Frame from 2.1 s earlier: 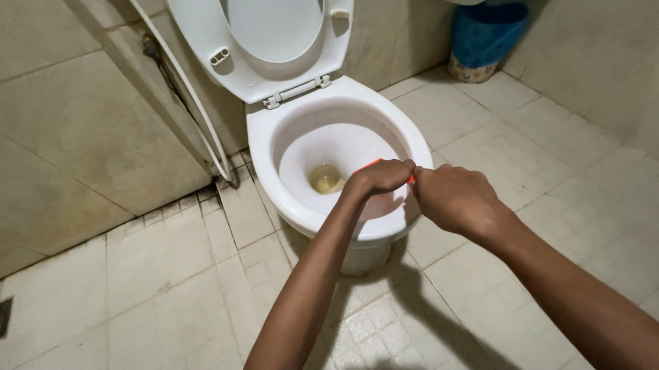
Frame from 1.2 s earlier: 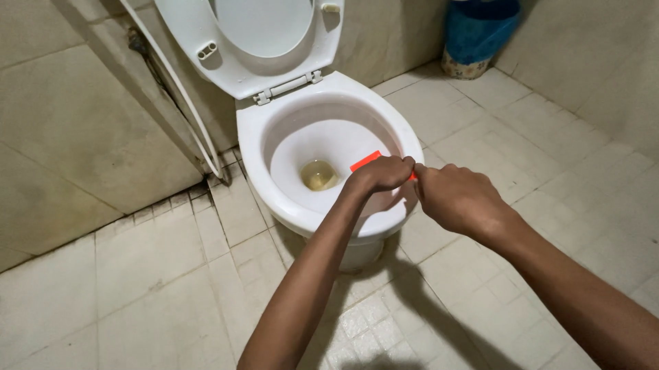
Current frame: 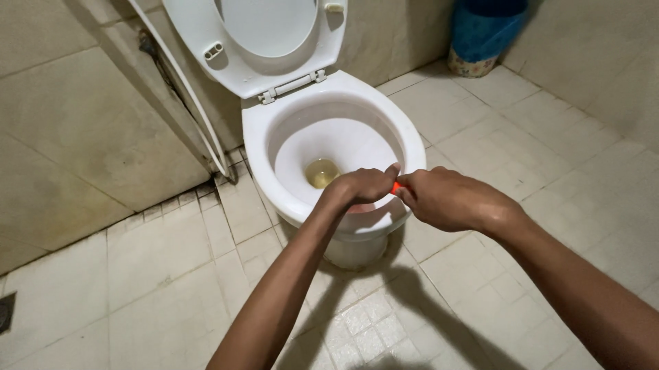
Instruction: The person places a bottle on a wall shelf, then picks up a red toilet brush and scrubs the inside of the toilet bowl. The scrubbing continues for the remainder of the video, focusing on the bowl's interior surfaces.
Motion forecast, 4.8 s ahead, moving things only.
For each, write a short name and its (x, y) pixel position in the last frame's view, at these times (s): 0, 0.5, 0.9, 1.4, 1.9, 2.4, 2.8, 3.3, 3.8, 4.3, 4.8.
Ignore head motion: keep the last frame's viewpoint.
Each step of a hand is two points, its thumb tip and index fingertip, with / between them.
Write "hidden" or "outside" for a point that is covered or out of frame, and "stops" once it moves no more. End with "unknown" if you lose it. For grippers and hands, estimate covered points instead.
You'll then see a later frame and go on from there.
red toilet brush: (395, 187) (408, 181) (404, 176) (383, 185) (412, 170) (389, 179) (400, 168) (390, 169) (376, 179) (410, 167) (400, 177)
left hand: (397, 166)/(392, 187) (412, 160)/(413, 179) (404, 157)/(404, 175) (379, 176)/(376, 182) (410, 155)/(410, 170) (383, 170)/(382, 179) (396, 155)/(395, 169) (387, 158)/(386, 173) (367, 170)/(362, 182) (404, 153)/(400, 169) (394, 166)/(394, 174)
right hand: (404, 193)/(416, 209) (418, 190)/(427, 201) (410, 186)/(420, 197) (388, 187)/(391, 190) (420, 177)/(430, 192) (393, 184)/(396, 184) (403, 175)/(403, 178) (390, 177)/(400, 187) (378, 182)/(380, 177) (414, 175)/(419, 180) (406, 185)/(407, 183)

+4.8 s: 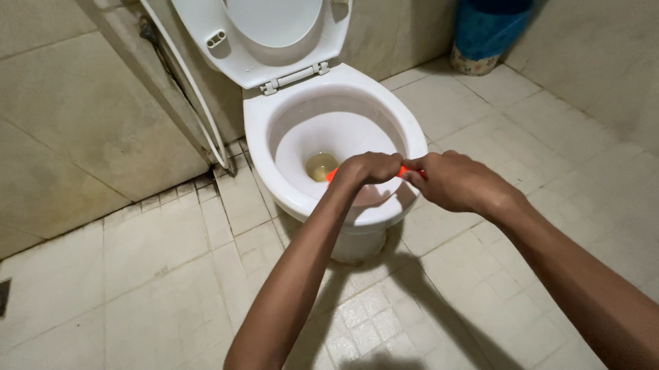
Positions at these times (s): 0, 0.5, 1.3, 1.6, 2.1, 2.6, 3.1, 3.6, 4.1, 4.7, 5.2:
red toilet brush: (402, 172) (407, 174) (415, 173) (425, 167) (426, 170) (432, 156) (424, 169) (430, 156) (416, 170) (421, 171) (433, 156)
left hand: (396, 161)/(395, 169) (402, 167)/(400, 168) (407, 167)/(398, 187) (416, 159)/(408, 186) (420, 161)/(412, 183) (425, 141)/(426, 162) (417, 161)/(408, 186) (424, 144)/(423, 163) (407, 158)/(399, 177) (413, 158)/(405, 178) (428, 142)/(425, 166)
right hand: (409, 178)/(409, 177) (412, 177)/(411, 171) (420, 176)/(424, 176) (431, 173)/(435, 171) (435, 172)/(442, 170) (442, 164)/(463, 180) (433, 169)/(442, 169) (438, 164)/(456, 172) (420, 170)/(430, 173) (427, 169)/(445, 175) (445, 164)/(464, 170)

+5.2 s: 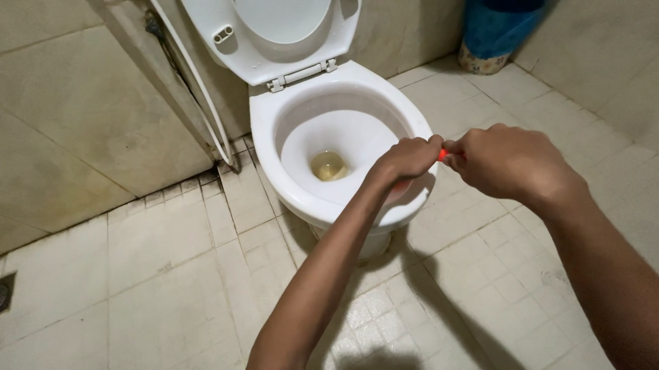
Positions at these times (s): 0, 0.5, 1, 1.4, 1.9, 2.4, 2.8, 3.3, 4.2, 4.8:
red toilet brush: (442, 155) (444, 167) (442, 164) (452, 162) (433, 167) (465, 162) (409, 171) (439, 173) (421, 172) (416, 182)
left hand: (437, 141)/(433, 165) (436, 155)/(428, 177) (432, 152)/(425, 171) (445, 152)/(437, 166) (426, 156)/(419, 165) (450, 153)/(445, 165) (391, 169)/(393, 172) (416, 179)/(416, 173) (406, 167)/(405, 173) (393, 183)/(394, 189)
right hand: (454, 164)/(474, 170) (458, 170)/(471, 168) (455, 170)/(477, 179) (463, 167)/(480, 171) (444, 163)/(454, 166) (470, 162)/(475, 158) (417, 174)/(426, 184) (441, 177)/(441, 179) (428, 175)/(435, 170) (426, 178)/(416, 177)

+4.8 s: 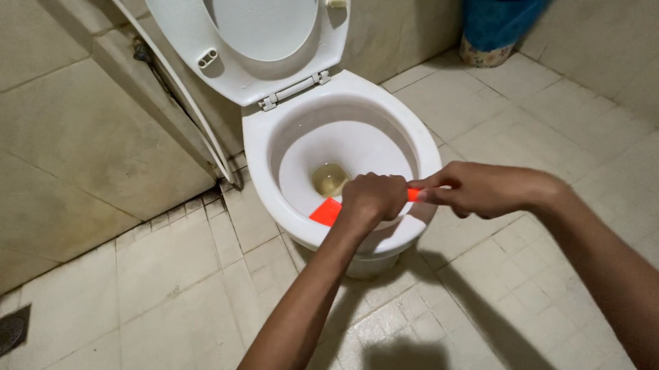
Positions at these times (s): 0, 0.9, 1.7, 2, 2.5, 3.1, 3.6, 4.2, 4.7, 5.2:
red toilet brush: (413, 194) (405, 193) (398, 192) (390, 186) (370, 187) (362, 182) (387, 186) (360, 188) (390, 188) (379, 191)
left hand: (389, 197)/(391, 202) (381, 198)/(384, 200) (372, 197)/(377, 198) (368, 186)/(372, 189) (351, 184)/(356, 180) (343, 179)/(349, 180) (367, 184)/(373, 186) (343, 190)/(349, 190) (368, 187)/(372, 191) (355, 196)/(362, 194)
right hand: (421, 192)/(412, 189) (412, 191)/(414, 196) (406, 190)/(404, 192) (395, 188)/(397, 192) (370, 187)/(373, 187) (361, 184)/(355, 187) (390, 190)/(393, 190) (361, 193)/(359, 186) (391, 193)/(391, 185) (386, 196)/(388, 198)

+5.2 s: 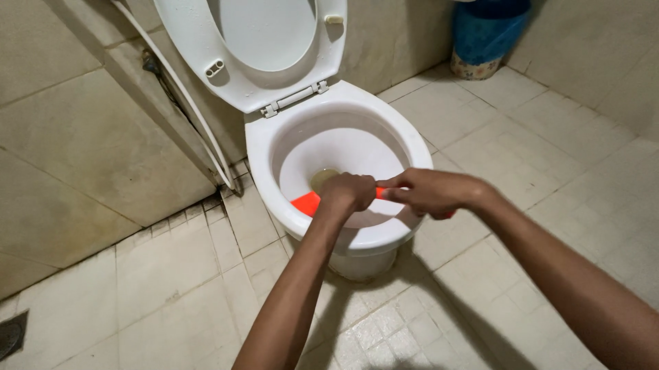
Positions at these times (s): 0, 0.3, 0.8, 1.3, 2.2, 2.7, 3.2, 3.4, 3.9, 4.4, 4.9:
red toilet brush: (379, 192) (386, 189) (371, 194) (364, 191) (366, 191) (396, 190) (369, 190) (382, 191) (380, 183) (389, 186) (360, 184)
left hand: (356, 197)/(363, 195) (367, 188)/(370, 196) (351, 195)/(357, 194) (344, 195)/(351, 198) (349, 192)/(356, 189) (372, 192)/(376, 192) (346, 188)/(348, 190) (357, 190)/(359, 194) (358, 182)/(359, 187) (368, 180)/(366, 187) (341, 178)/(343, 181)
right hand: (386, 195)/(387, 198) (392, 191)/(390, 188) (376, 196)/(372, 191) (365, 196)/(364, 191) (366, 192)/(364, 186) (414, 198)/(400, 183) (377, 196)/(369, 183) (390, 194)/(383, 192) (389, 188)/(387, 186) (398, 191)/(399, 191) (368, 196)/(365, 189)

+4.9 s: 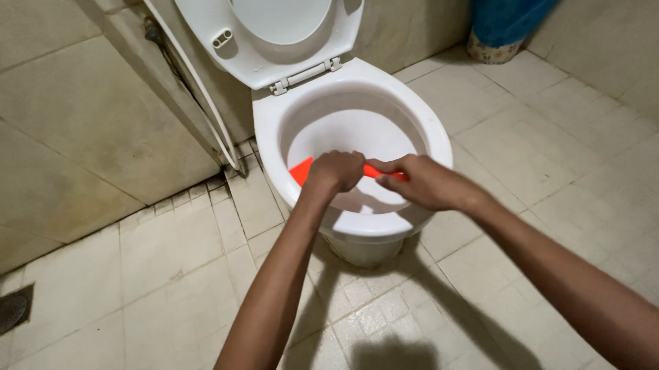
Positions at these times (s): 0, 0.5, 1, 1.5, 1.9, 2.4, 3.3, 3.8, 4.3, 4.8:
red toilet brush: (371, 171) (404, 173) (375, 177) (406, 176) (377, 177) (402, 173) (399, 173) (350, 164) (373, 169) (355, 164)
left hand: (351, 164)/(352, 166) (383, 167)/(380, 175) (352, 170)/(352, 175) (379, 176)/(378, 185) (353, 172)/(355, 178) (379, 170)/(379, 179) (377, 170)/(372, 182) (339, 158)/(338, 161) (355, 161)/(347, 175) (341, 160)/(341, 165)
right hand: (380, 184)/(376, 176) (413, 179)/(424, 185) (385, 185)/(379, 188) (416, 180)/(424, 188) (387, 184)/(378, 174) (415, 176)/(419, 182) (413, 176)/(423, 188) (356, 171)/(353, 156) (386, 173)/(395, 186) (361, 166)/(364, 175)

